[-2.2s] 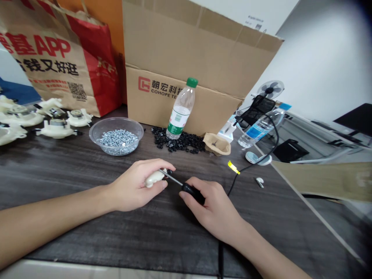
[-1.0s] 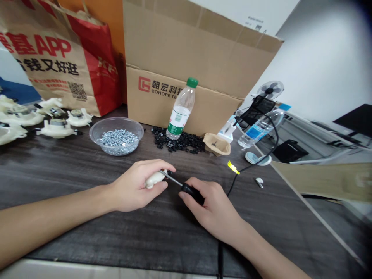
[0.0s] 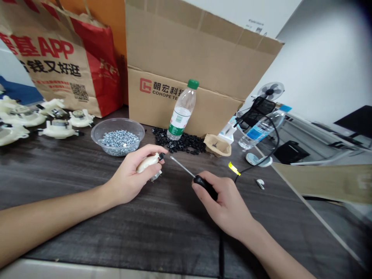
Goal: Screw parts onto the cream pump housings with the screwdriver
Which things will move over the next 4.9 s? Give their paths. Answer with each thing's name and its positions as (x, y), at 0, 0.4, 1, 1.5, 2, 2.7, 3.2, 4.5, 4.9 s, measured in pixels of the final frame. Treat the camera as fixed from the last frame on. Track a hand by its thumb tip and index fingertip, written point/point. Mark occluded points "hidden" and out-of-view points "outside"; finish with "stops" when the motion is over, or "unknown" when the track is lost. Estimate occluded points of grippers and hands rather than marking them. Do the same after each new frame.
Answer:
black-handled screwdriver: (199, 181) (193, 185) (193, 185) (192, 185) (192, 184) (191, 185) (189, 186) (190, 183) (193, 180)
left hand: (163, 163)/(167, 154) (164, 164)/(168, 154) (164, 164)/(168, 155) (165, 164)/(168, 155) (165, 164)/(167, 153) (164, 166)/(167, 155) (163, 168)/(167, 153) (159, 168)/(167, 155) (157, 168)/(166, 155)
right hand: (194, 184)/(202, 195) (190, 188)/(195, 199) (190, 188)/(195, 199) (189, 187)/(194, 199) (188, 188)/(196, 199) (188, 188)/(193, 199) (186, 190)/(187, 195) (189, 186)/(185, 185) (194, 187)/(192, 182)

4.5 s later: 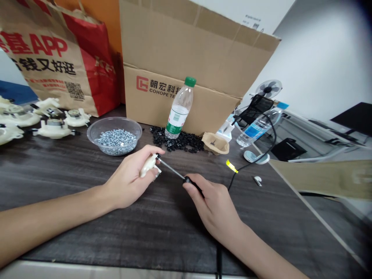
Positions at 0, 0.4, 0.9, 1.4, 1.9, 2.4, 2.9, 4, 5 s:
black-handled screwdriver: (188, 181) (191, 178) (187, 183) (184, 190) (189, 185) (187, 187) (187, 182) (185, 188) (188, 183)
left hand: (156, 167)/(164, 154) (154, 166)/(163, 153) (152, 168)/(163, 154) (150, 171)/(163, 156) (152, 169)/(162, 155) (154, 170)/(164, 155) (155, 174)/(167, 156) (151, 172)/(163, 162) (150, 172)/(162, 155)
right hand: (187, 184)/(183, 183) (192, 185)/(190, 179) (183, 189)/(186, 187) (183, 192)/(183, 207) (189, 193)/(188, 184) (182, 190)/(186, 193) (190, 189)/(191, 185) (184, 191)/(184, 196) (189, 190)/(183, 180)

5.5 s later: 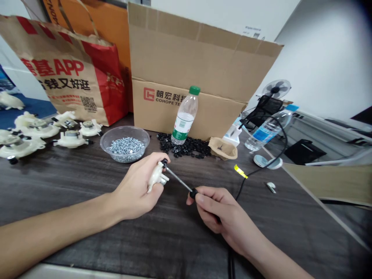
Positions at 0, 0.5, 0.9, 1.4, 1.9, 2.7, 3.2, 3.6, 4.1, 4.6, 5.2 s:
right hand: (194, 192)/(190, 205) (200, 198)/(197, 187) (195, 195)/(197, 208) (197, 194)/(195, 188) (196, 199)/(195, 204) (197, 200)/(194, 195) (195, 194)/(198, 194) (199, 199)/(196, 189) (193, 192)/(196, 205) (199, 196)/(195, 189) (194, 195)/(197, 195)

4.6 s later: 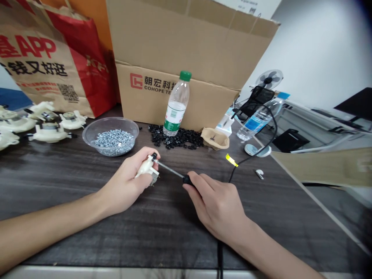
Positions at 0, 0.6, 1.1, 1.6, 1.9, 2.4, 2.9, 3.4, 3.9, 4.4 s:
cream plastic pump housing with motor: (147, 169) (146, 169) (145, 171) (145, 167) (146, 167) (146, 172) (146, 172) (156, 201) (152, 216) (152, 206)
black-handled screwdriver: (187, 180) (187, 182) (188, 186) (185, 182) (188, 182) (186, 187) (187, 188) (195, 178) (188, 200) (191, 172)
left hand: (149, 177)/(160, 161) (149, 175)/(160, 159) (146, 177)/(159, 163) (148, 176)/(158, 158) (147, 179)/(159, 160) (149, 179)/(159, 164) (148, 178)/(159, 163) (148, 204)/(168, 187) (165, 195)/(166, 205) (148, 204)/(171, 190)
right hand: (189, 186)/(186, 179) (184, 185)/(187, 185) (190, 194)/(183, 185) (184, 187)/(186, 191) (191, 190)/(186, 178) (190, 196)/(182, 189) (187, 185)/(195, 210) (183, 193)/(184, 184) (179, 207)/(174, 207) (192, 174)/(191, 178)

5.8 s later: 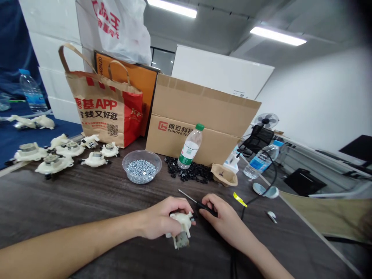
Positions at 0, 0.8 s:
left hand: (179, 235)/(190, 222) (182, 219)/(192, 208)

